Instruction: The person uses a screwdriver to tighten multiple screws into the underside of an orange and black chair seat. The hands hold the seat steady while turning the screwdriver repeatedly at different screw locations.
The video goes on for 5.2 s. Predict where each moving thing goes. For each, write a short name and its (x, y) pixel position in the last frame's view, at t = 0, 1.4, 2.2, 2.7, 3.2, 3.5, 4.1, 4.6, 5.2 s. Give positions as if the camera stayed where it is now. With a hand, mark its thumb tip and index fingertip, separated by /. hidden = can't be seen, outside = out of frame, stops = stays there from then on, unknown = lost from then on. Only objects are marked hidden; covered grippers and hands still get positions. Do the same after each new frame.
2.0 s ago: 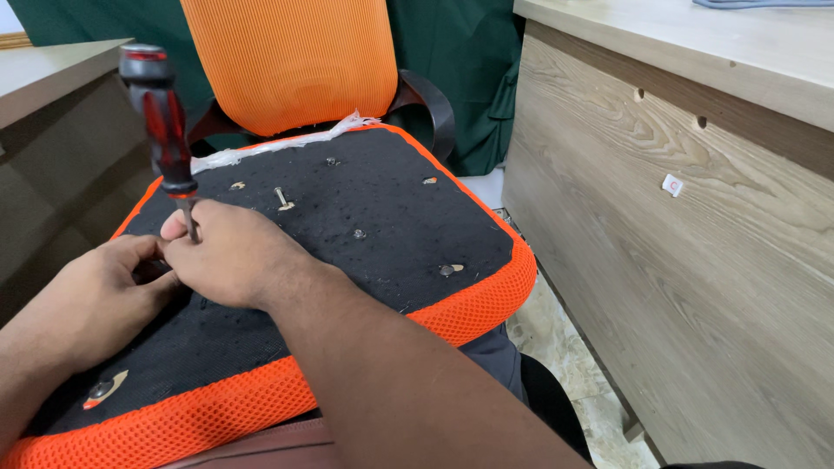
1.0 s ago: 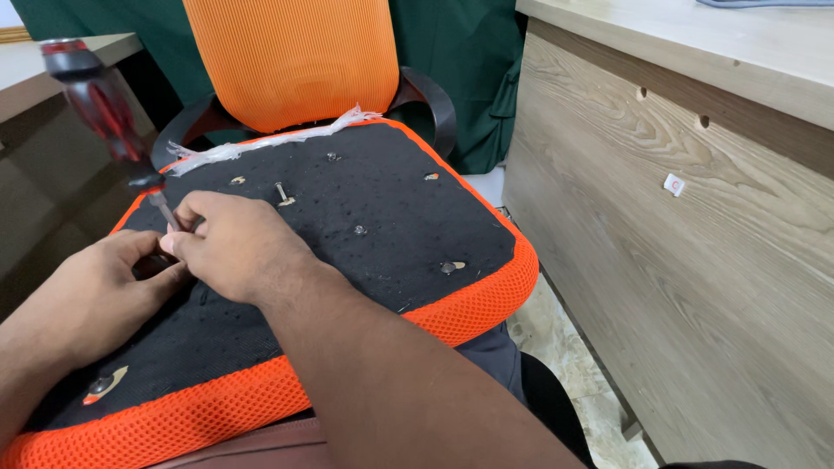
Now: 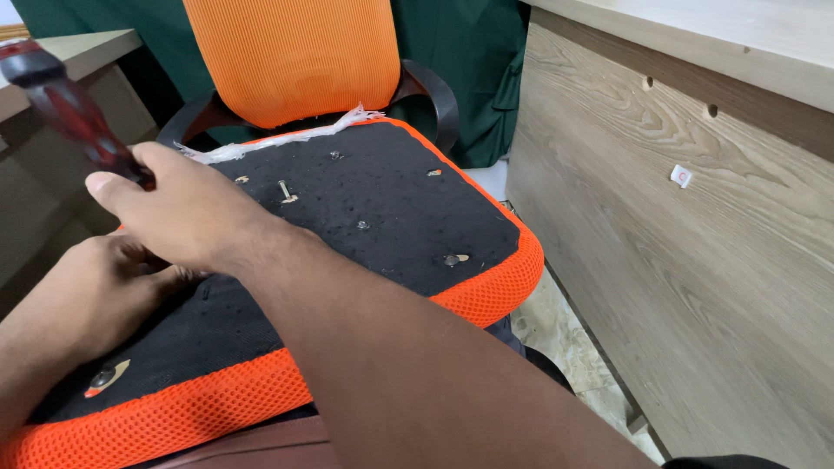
red and black screwdriver: (128, 167) (113, 177) (129, 162) (131, 163) (141, 167) (202, 146) (390, 129) (403, 117) (318, 123)
orange and black chair seat: (310, 254) (311, 257) (312, 256) (311, 256) (313, 260) (305, 255) (262, 253) stops
left hand: (185, 276)/(164, 277) (195, 277)/(163, 283) (197, 274)/(173, 285) (179, 277)/(161, 285) (185, 278)/(174, 284) (189, 278)/(186, 284) (248, 250)/(245, 246) (317, 241)/(326, 232) (312, 234)/(295, 240)
right hand: (90, 178)/(108, 180) (102, 196)/(105, 178) (130, 188)/(128, 162) (106, 187)/(133, 144) (117, 201)/(139, 166) (163, 160)/(203, 151) (370, 121)/(368, 134) (385, 95)/(390, 105) (289, 104)/(315, 88)

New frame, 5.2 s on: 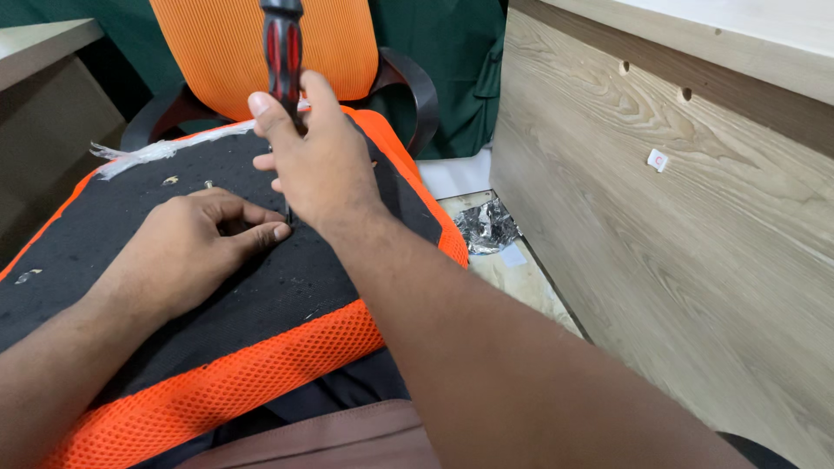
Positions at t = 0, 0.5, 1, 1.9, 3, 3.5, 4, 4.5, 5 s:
red and black screwdriver: (287, 115) (261, 112) (249, 127) (234, 129) (242, 126) (233, 130) (248, 125) (250, 125) (222, 131)
left hand: (286, 230)/(269, 237) (285, 228)/(269, 231) (271, 232)/(264, 237) (283, 231)/(270, 237) (259, 235)/(243, 209) stops
right hand: (253, 96)/(282, 79) (231, 108)/(261, 82) (247, 174)/(248, 153) (248, 188)/(258, 184) (253, 188)/(255, 183) (254, 196)/(266, 191) (254, 177)/(248, 177) (251, 187)/(260, 176) (251, 196)/(256, 184)

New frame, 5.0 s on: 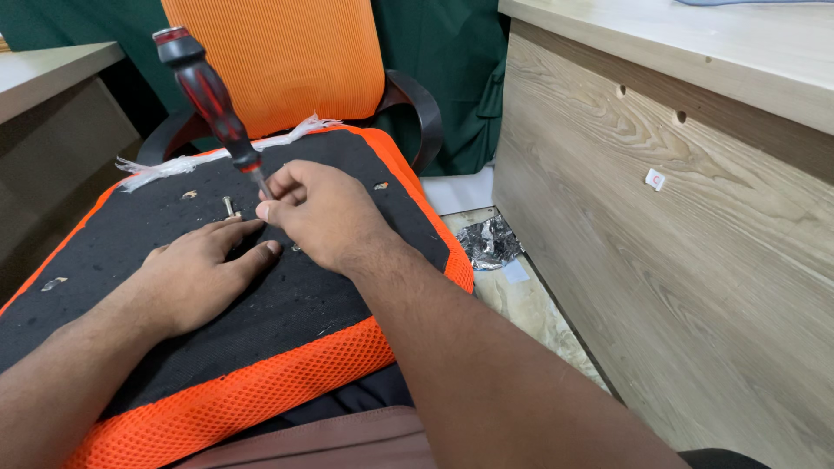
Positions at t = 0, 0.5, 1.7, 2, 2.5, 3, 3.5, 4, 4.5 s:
red and black screwdriver: (241, 149) (270, 142) (271, 145) (268, 147) (261, 149) (267, 150) (258, 151) (265, 150) (273, 150)

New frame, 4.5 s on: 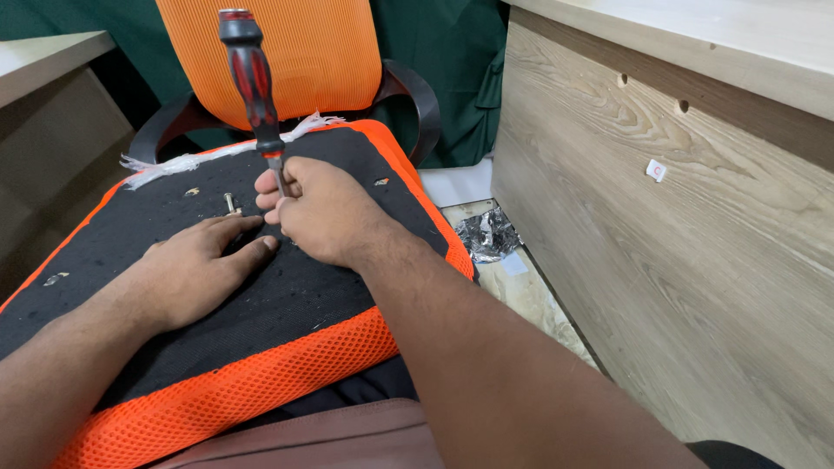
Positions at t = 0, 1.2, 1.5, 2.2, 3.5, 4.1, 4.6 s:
right hand: (268, 200)/(259, 187) (276, 201)/(270, 189) (274, 200)/(280, 189) (268, 207)/(278, 197) (274, 205)/(275, 200) (274, 208)/(281, 196) (270, 204)/(265, 194)

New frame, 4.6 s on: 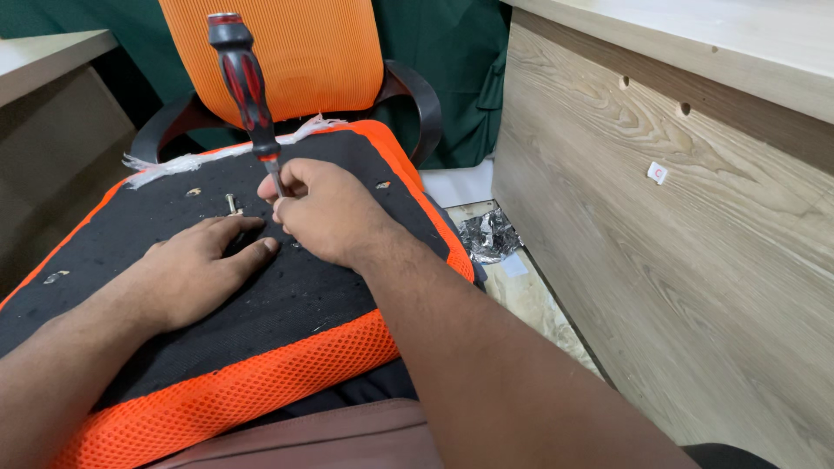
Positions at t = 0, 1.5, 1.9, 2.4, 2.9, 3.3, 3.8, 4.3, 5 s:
red and black screwdriver: (265, 143) (271, 138) (258, 145) (263, 141) (263, 146) (264, 144) (263, 144) (263, 146) (248, 150)

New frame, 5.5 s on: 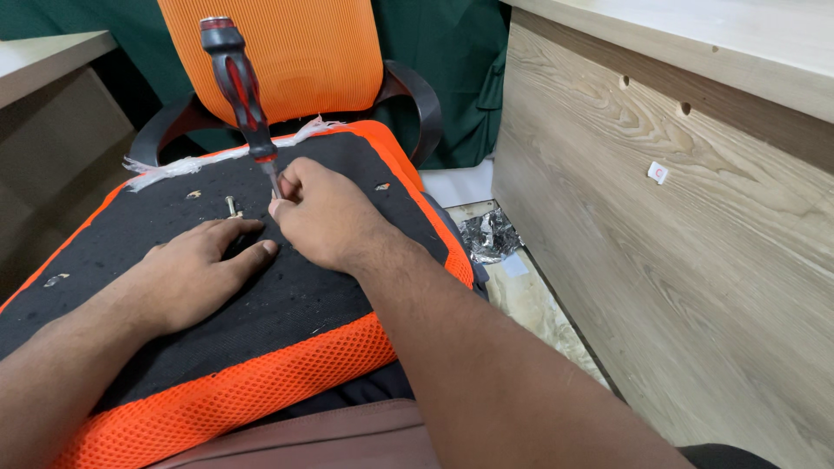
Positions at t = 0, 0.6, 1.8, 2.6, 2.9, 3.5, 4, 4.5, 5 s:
red and black screwdriver: (261, 143) (233, 189) (315, 130) (261, 139) (260, 137) (248, 144) (262, 142) (264, 142) (251, 141)
left hand: (269, 246)/(252, 228) (270, 244)/(257, 227) (274, 257)/(281, 236) stops
right hand: (272, 205)/(283, 203) (291, 215)/(281, 224) (292, 185)/(287, 181) (267, 202)/(277, 198) (265, 204)/(276, 197) (265, 207)/(267, 201) (273, 208)/(275, 199) (268, 207)/(271, 193) (273, 205)/(263, 193)

